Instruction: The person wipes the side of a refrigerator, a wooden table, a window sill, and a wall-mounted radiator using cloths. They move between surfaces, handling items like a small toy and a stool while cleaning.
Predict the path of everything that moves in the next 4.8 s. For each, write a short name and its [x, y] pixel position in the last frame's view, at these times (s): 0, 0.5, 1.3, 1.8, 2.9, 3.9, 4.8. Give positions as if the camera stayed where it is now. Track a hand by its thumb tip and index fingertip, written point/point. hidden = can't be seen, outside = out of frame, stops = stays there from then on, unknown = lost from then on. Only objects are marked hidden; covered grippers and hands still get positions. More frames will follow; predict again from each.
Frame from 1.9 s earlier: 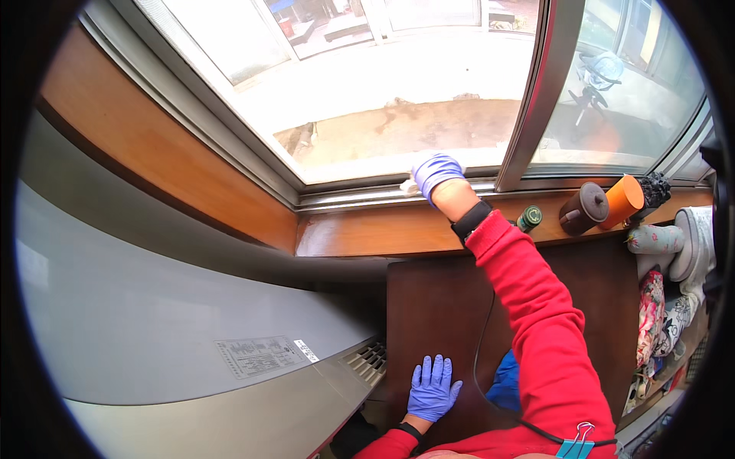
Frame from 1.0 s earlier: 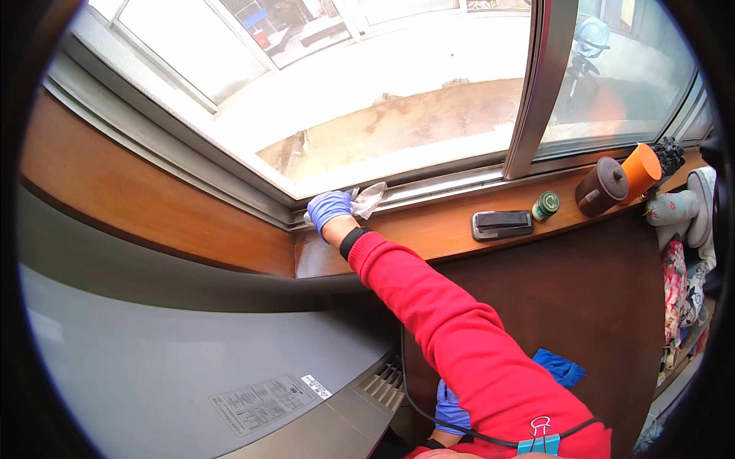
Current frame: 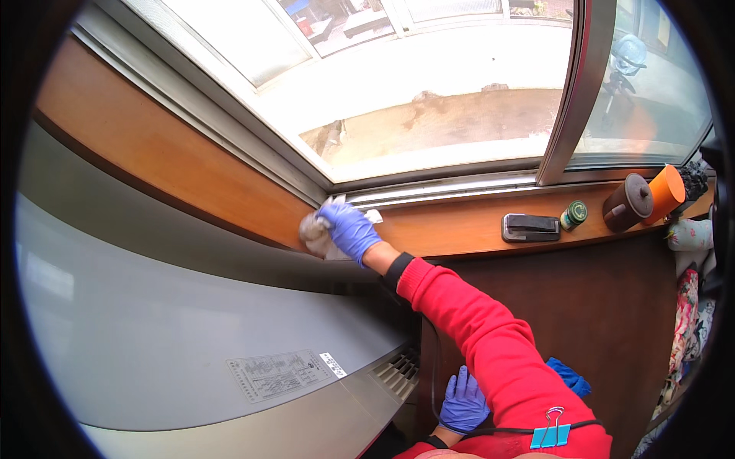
crumpled white wipe: [320, 232] [338, 225] [476, 277] [552, 263] [511, 213] [534, 181] [546, 170]
small green jar: [573, 215] [573, 215] [573, 215] [573, 215] [531, 200] [524, 203] [524, 203]
black stapler: [531, 227] [531, 227] [531, 227] [531, 227] [486, 222] [479, 221] [479, 221]
left hand: [488, 400]/[483, 377] [485, 399]/[480, 377] [488, 388]/[475, 364] unknown
right hand: [328, 221]/[323, 218] [339, 232]/[334, 227] [478, 289]/[470, 281] [538, 279]/[536, 261] [516, 220]/[532, 183] [549, 190]/[555, 183] [546, 179]/[553, 175]

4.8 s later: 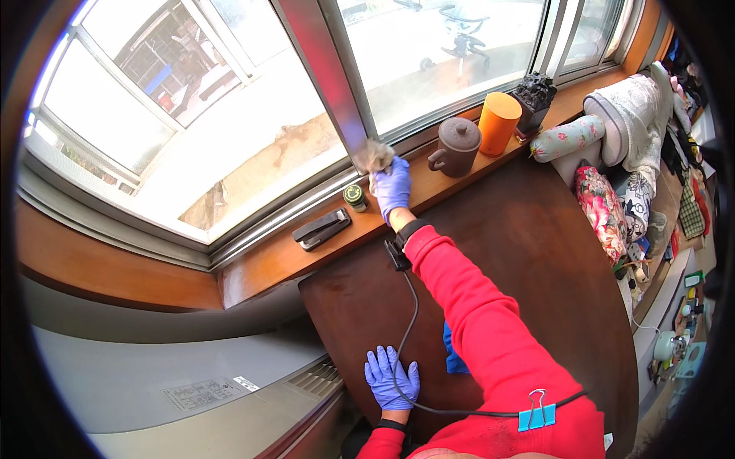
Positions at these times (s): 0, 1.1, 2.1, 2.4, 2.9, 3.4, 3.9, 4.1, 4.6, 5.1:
crumpled white wipe: [373, 158] [323, 91] [366, 169] [374, 180] [380, 195] [386, 204] [471, 192] [375, 243] [469, 203] [445, 240]
right hand: [376, 166]/[382, 160] [339, 113]/[340, 96] [380, 170]/[378, 162] [379, 183]/[381, 181] [381, 194]/[383, 194] [388, 211]/[390, 207] [470, 194]/[467, 197] [381, 250]/[377, 249] [481, 208]/[479, 210] [449, 242]/[447, 240]

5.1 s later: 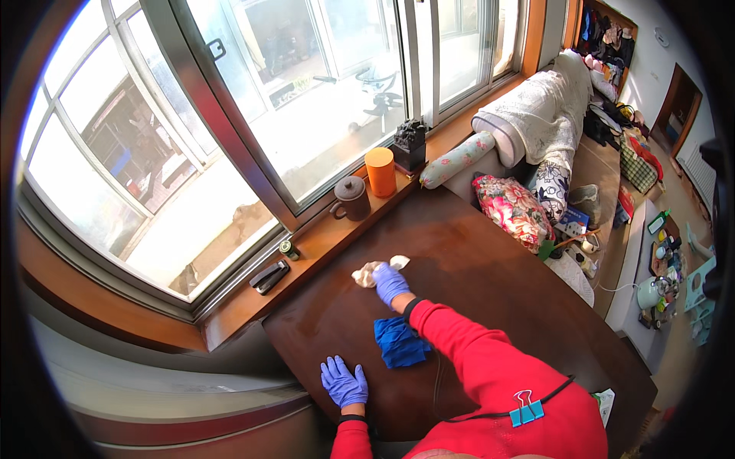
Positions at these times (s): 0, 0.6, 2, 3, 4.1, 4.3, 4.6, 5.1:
crumpled white wipe: [371, 272] [357, 378] [479, 329] [485, 314] [347, 389] [291, 385] [226, 404] outside
left hand: [360, 367]/[336, 357] [396, 413]/[376, 397] outside/[364, 457] outside outside unknown
right hand: [374, 272]/[374, 272] [361, 383]/[359, 381] [483, 333]/[474, 333] [484, 319]/[482, 317] [358, 393]/[352, 387] [305, 394]/[299, 381] [226, 415]/[222, 400] outside

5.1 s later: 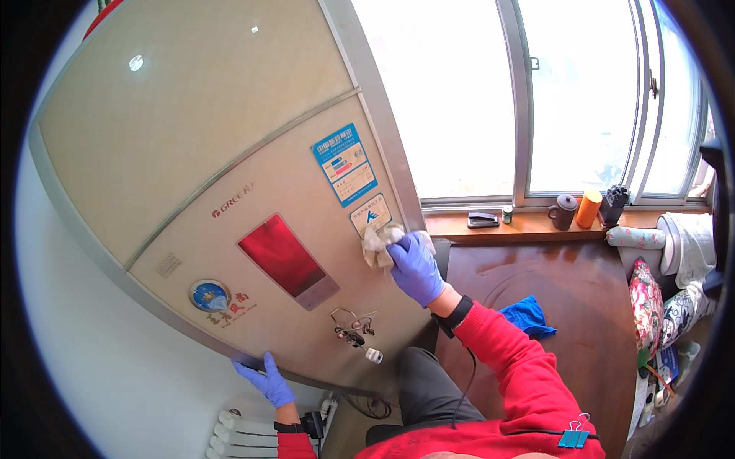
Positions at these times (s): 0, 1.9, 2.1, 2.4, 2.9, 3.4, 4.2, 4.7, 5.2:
crumpled white wipe: [384, 244] [373, 171] [407, 237] [411, 143] [386, 197] [313, 287] [364, 260] [412, 324] [396, 253]
left hand: [267, 355]/[234, 354] [280, 349]/[245, 353] [282, 348]/[244, 352] [284, 351]/[244, 352] [292, 363]/[255, 351] [293, 375]/[257, 353] [284, 379]/[252, 358] [272, 381]/[243, 359] [267, 411]/[249, 393]
right hand: [393, 249]/[387, 238] [383, 184]/[379, 163] [410, 245]/[409, 227] [402, 169]/[410, 157] [381, 221]/[393, 201] [311, 300]/[313, 281] [369, 277]/[369, 263] [407, 323]/[415, 314] [383, 270]/[394, 253]

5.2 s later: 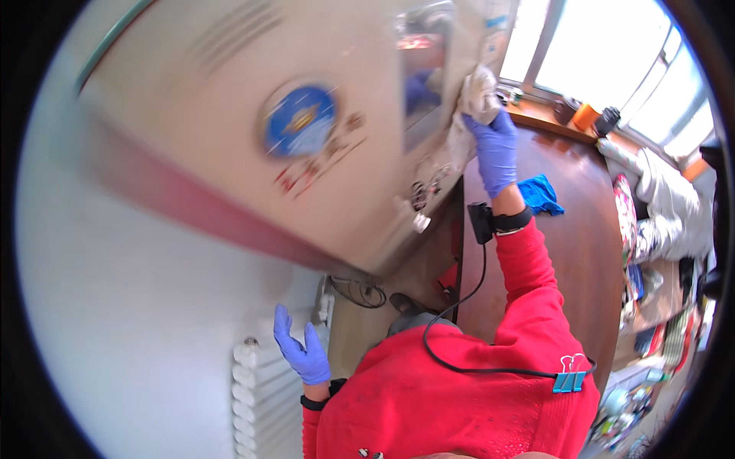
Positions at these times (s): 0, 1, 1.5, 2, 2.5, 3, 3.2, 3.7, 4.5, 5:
crumpled white wipe: [478, 99] [277, 346] [344, 262] [368, 246] [350, 223] [362, 180] [327, 178] [354, 179] [351, 186] [331, 234]
left hand: [307, 327]/[280, 310] [296, 433]/[282, 432] [281, 378]/[263, 373] [281, 305]/[263, 287] [284, 275]/[240, 237] [291, 254]/[236, 223] [294, 250]/[237, 220] [290, 246]/[233, 225] [282, 246]/[231, 232] [284, 247]/[235, 230]
right hand: [462, 116]/[471, 99] [290, 346]/[278, 344] [358, 273]/[353, 265] [372, 251]/[367, 237] [358, 234]/[361, 220] [360, 204]/[373, 186] [349, 205]/[348, 190] [368, 199]/[369, 186] [371, 201]/[369, 188] [351, 241]/[345, 232]

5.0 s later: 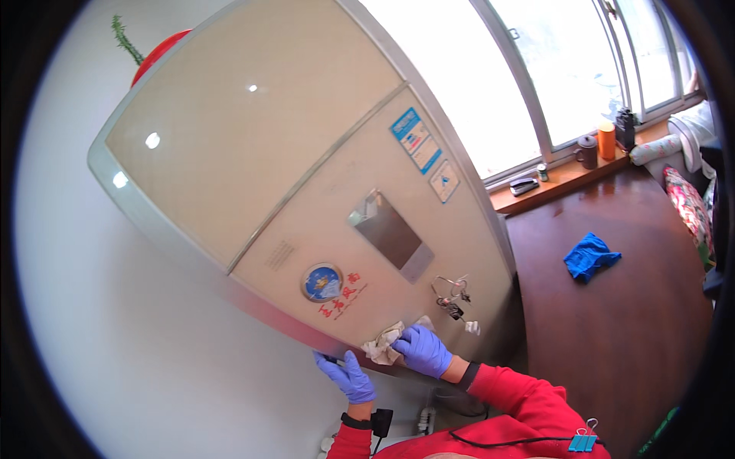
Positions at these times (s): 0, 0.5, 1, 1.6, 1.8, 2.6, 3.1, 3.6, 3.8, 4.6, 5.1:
crumpled white wipe: [385, 345] [353, 275] [418, 171] [443, 195] [390, 249] [360, 316] [468, 352] [566, 306] [563, 282] [562, 313] [620, 392]
left hand: [348, 354]/[318, 345] [351, 359]/[322, 348] [355, 359]/[323, 348] [356, 357]/[323, 347] [357, 357]/[324, 347] [344, 357]/[318, 343] [318, 334]/[288, 320] [306, 341]/[279, 337] [304, 347]/[271, 347] [315, 332]/[281, 331] [311, 329]/[282, 325]
right hand: [401, 349]/[394, 343] [379, 281]/[367, 273] [431, 187]/[432, 174] [445, 215]/[450, 199] [410, 265]/[405, 255] [383, 330]/[375, 324] [481, 360]/[478, 354] [572, 314]/[575, 312] [566, 290]/[570, 289] [567, 325]/[566, 322] [618, 401]/[616, 398]

